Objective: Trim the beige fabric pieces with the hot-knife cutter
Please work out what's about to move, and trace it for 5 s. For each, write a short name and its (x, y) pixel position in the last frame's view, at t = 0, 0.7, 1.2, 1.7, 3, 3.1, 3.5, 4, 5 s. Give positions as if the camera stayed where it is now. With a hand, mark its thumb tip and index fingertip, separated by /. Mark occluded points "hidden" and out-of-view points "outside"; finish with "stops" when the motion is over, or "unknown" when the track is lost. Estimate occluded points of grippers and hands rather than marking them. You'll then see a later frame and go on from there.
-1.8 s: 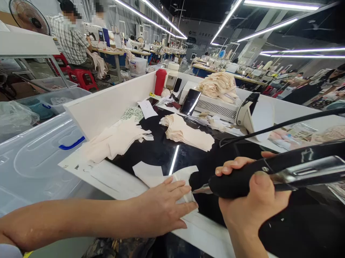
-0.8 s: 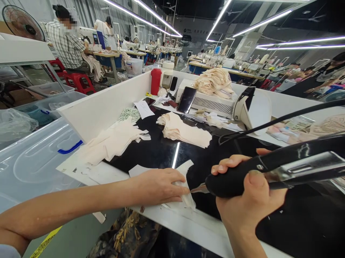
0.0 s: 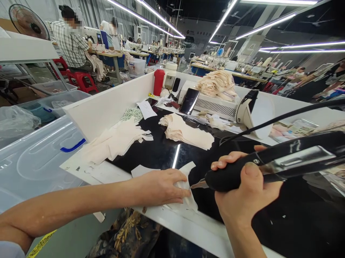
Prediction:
black hot-knife cutter: (276, 163) (273, 159) (278, 160) (272, 159) (252, 143) (252, 142) (247, 140) (251, 139) outside
thin beige fabric piece: (168, 185) (172, 194) (169, 193) (170, 192) (170, 194) (170, 193) (170, 194) (168, 191) (167, 189)
left hand: (183, 203)/(188, 195) (187, 207)/(188, 194) (181, 178)/(185, 181) (178, 188)/(186, 185) (179, 194)/(187, 187) (179, 194)/(187, 187) (179, 194)/(187, 186) (177, 190)/(186, 185) (182, 181)/(182, 183)
right hand: (241, 158)/(257, 151) (239, 155)/(256, 148) (239, 156)/(255, 148) (239, 157)/(255, 149) (230, 144)/(247, 141) (232, 144)/(249, 140) (228, 141)/(244, 138) (227, 139)/(239, 139) (253, 163)/(271, 153)

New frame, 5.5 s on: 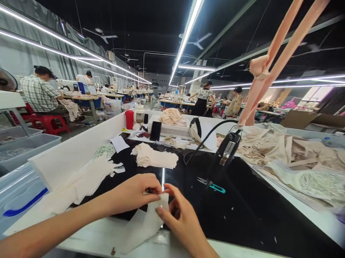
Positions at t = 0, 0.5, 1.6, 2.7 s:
thin beige fabric piece: (148, 221) (151, 209) (139, 188) (155, 156)
left hand: (158, 198)/(157, 201) (143, 197)/(139, 197) (131, 178)/(126, 179) (141, 156)/(146, 157)
right hand: (159, 207)/(161, 192) (161, 198)/(154, 203) (160, 199)/(154, 201) (174, 164)/(167, 157)

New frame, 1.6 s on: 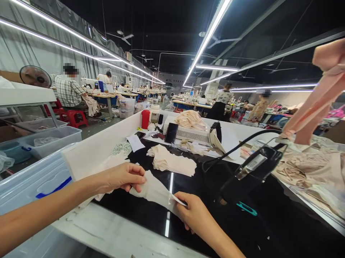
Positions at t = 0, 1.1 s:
thin beige fabric piece: (155, 192) (170, 159)
left hand: (151, 182)/(143, 181) (156, 157)/(161, 159)
right hand: (177, 208)/(169, 208) (189, 170)/(182, 160)

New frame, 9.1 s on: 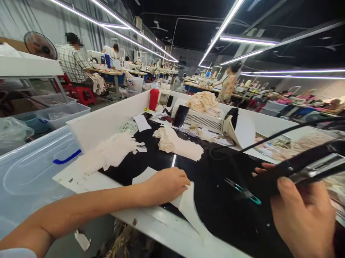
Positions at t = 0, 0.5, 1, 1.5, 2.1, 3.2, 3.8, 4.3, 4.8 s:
black hot-knife cutter: (305, 172) (267, 154) (248, 151) (253, 152) (249, 151) (250, 152) (247, 153) stops
left hand: (187, 188)/(186, 190) (188, 187)/(186, 185) (187, 188)/(187, 187) (186, 188)/(186, 186) (186, 187)/(186, 187) (186, 187)/(187, 185) (187, 190)/(188, 187) (189, 197)/(185, 201) (182, 195)/(186, 203)
right hand: (272, 175)/(281, 171) (241, 154)/(250, 150) (231, 151)/(235, 147) (235, 151)/(238, 147) (233, 151)/(236, 146) (237, 152)/(235, 145) (230, 155)/(233, 147) stops

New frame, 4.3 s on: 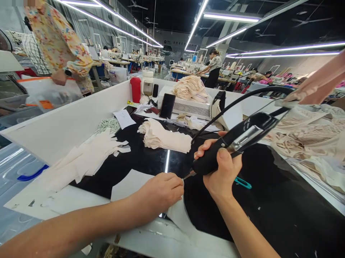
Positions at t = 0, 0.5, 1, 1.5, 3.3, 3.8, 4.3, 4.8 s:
black hot-knife cutter: (235, 142) (234, 141) (240, 141) (237, 143) (226, 143) (244, 151) (269, 163) (308, 182)
thin beige fabric piece: (155, 196) (156, 196) (156, 196) (156, 196) (156, 196) (153, 188) stops
left hand: (180, 193)/(176, 198) (173, 192)/(177, 200) (173, 193)/(179, 198) (174, 193)/(180, 198) (176, 193)/(177, 198) (172, 188)/(174, 190) (189, 200)/(185, 202) (193, 220)/(192, 211)
right hand: (217, 146)/(220, 136) (218, 145)/(219, 135) (223, 144)/(223, 136) (218, 146)/(221, 137) (206, 145)/(212, 141) unknown

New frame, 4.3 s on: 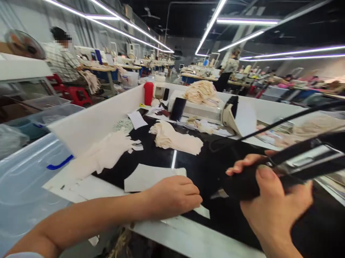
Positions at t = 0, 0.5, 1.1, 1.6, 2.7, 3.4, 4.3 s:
black hot-knife cutter: (286, 167) (328, 186) (315, 183) (316, 184) (334, 194) (332, 194) (317, 196)
left hand: (200, 201)/(195, 203) (204, 220)/(202, 212) (198, 209)/(197, 213) (197, 212)/(197, 209) (207, 216)/(199, 206) (203, 216)/(203, 215) (207, 214)/(204, 210)

